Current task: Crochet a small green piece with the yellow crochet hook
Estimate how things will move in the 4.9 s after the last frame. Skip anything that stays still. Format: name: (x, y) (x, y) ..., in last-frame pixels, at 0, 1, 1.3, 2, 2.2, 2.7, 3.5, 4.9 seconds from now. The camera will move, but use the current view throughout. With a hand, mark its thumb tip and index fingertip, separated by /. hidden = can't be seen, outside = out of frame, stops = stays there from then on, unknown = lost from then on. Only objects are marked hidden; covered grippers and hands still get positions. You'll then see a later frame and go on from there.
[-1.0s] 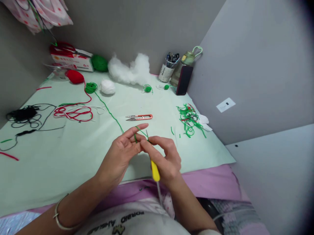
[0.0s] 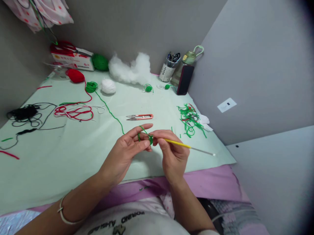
yellow crochet hook: (177, 143) (178, 147) (185, 139) (161, 164) (182, 140) (186, 140) (186, 144) (180, 139)
small green crochet piece: (151, 140) (153, 142) (145, 136) (149, 138) (148, 140) (146, 137) (149, 139) (148, 139)
left hand: (153, 139)/(154, 125) (154, 140)/(154, 128) (147, 134)/(149, 126) (151, 136)/(153, 127) (151, 138)/(153, 128) (147, 135)/(150, 128) (151, 138)/(149, 127) (150, 140)/(148, 128)
right hand: (159, 137)/(154, 136) (157, 142)/(150, 138) (169, 136)/(162, 135) (153, 146)/(144, 142) (165, 137)/(157, 138) (171, 137)/(163, 135) (169, 140)/(161, 138) (167, 135)/(160, 137)

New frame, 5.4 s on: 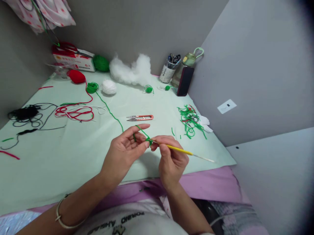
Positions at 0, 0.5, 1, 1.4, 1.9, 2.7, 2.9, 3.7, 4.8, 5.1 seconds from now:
yellow crochet hook: (179, 149) (175, 140) (181, 157) (184, 151) (182, 150) (185, 151) (185, 150) (182, 148) (183, 164) (185, 159)
left hand: (151, 141)/(149, 127) (150, 140)/(148, 129) (148, 140)/(148, 131) (149, 139)/(153, 132) (153, 140)/(153, 130) (149, 138)/(147, 136) (149, 138)/(147, 136) (153, 142)/(149, 127) (152, 141)/(150, 131) (151, 142)/(149, 131)
right hand: (161, 143)/(156, 142) (164, 137)/(158, 138) (163, 147)/(157, 142) (167, 145)/(160, 143) (165, 142)/(158, 140) (168, 143)/(160, 141) (167, 143)/(160, 142) (166, 142)/(160, 141) (164, 151)/(155, 149) (167, 150)/(159, 147)

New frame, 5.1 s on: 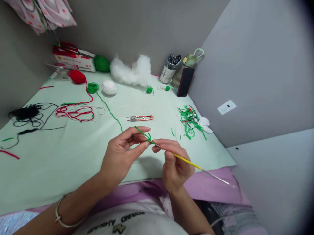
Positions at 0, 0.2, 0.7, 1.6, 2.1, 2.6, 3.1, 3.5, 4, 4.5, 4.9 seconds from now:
yellow crochet hook: (185, 160) (184, 161) (186, 159) (181, 167) (184, 157) (158, 174) (182, 146) (180, 148) (177, 150) (165, 162) (177, 153)
small green crochet piece: (149, 140) (150, 140) (148, 140) (149, 140) (148, 141) (150, 144) (153, 147) (150, 146) stops
left hand: (151, 143)/(149, 132) (151, 141)/(150, 133) (150, 138)/(149, 131) (150, 141)/(149, 132) (151, 142)/(147, 130) (153, 143)/(149, 126) (155, 146)/(155, 132) (154, 142)/(155, 128) (156, 141)/(155, 130) (154, 139)/(154, 126) (153, 139)/(154, 129)
right hand: (167, 151)/(159, 148) (166, 150)/(159, 147) (168, 150)/(162, 147) (161, 153)/(155, 150) (165, 149)/(159, 147) (151, 153)/(145, 147) (167, 144)/(160, 145) (167, 143)/(161, 142) (157, 145)/(151, 142) (158, 143)/(151, 141) (162, 142)/(157, 139)

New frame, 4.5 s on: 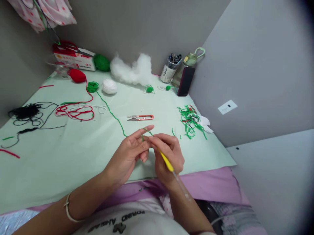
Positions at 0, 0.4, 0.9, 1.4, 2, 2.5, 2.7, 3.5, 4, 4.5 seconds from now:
yellow crochet hook: (166, 161) (179, 152) (180, 140) (178, 142) (187, 144) (187, 148) (187, 149) (183, 144) (181, 141) (184, 157)
left hand: (155, 138)/(154, 125) (154, 138)/(155, 128) (155, 143)/(153, 128) (157, 142)/(154, 127) (153, 142)/(150, 127) (152, 142)/(149, 126) (153, 143)/(148, 121) (153, 148)/(147, 122) (152, 144)/(148, 123) (150, 143)/(146, 125)
right hand: (159, 143)/(152, 140) (163, 141)/(158, 138) (167, 137)/(161, 138) (163, 139)/(156, 138) (173, 140)/(165, 141) (171, 142)/(163, 142) (168, 144)/(161, 144) (168, 139)/(162, 140) (169, 139)/(162, 140) (162, 150)/(154, 146)

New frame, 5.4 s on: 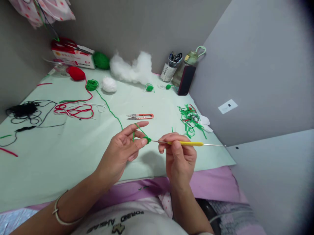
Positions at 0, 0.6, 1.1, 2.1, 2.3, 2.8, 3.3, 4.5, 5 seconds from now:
yellow crochet hook: (187, 143) (183, 143) (177, 140) (162, 170) (189, 145) (187, 143) (184, 139) (186, 155) (167, 172)
left hand: (152, 139)/(149, 124) (153, 137)/(152, 129) (155, 141)/(154, 129) (155, 143)/(152, 125) (151, 137)/(152, 127) (151, 136)/(153, 129) (152, 140)/(153, 131) (150, 140)/(149, 127) (153, 139)/(152, 128)
right hand: (172, 139)/(165, 141) (168, 138)/(160, 138) (163, 137)/(156, 137) (155, 150)/(146, 145) (171, 141)/(162, 140) (170, 139)/(163, 136) (174, 138)/(164, 139) (167, 148)/(160, 144) (155, 151)/(149, 148)

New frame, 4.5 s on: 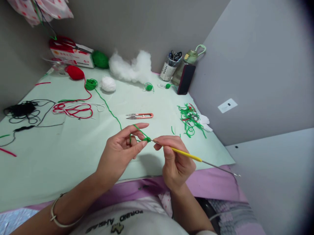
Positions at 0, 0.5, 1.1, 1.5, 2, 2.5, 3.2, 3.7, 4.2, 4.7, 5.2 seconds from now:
yellow crochet hook: (185, 154) (166, 172) (168, 159) (178, 144) (179, 138) (185, 143) (178, 143) (180, 141) (180, 135) (180, 139) (169, 170)
left hand: (150, 140)/(148, 126) (152, 138)/(151, 127) (152, 137)/(153, 130) (154, 140)/(154, 128) (153, 143)/(153, 129) (149, 142)/(150, 128) (154, 141)/(153, 126) (151, 139)/(152, 128) (150, 142)/(155, 133) (152, 143)/(151, 130) (152, 143)/(149, 126)
right hand: (166, 147)/(159, 144) (154, 151)/(148, 147) (157, 145)/(150, 141) (161, 139)/(155, 138) (168, 136)/(161, 138) (170, 140)/(162, 140) (165, 138)/(157, 139) (167, 138)/(159, 138) (172, 133)/(165, 136) (168, 138)/(158, 139) (152, 152)/(144, 147)

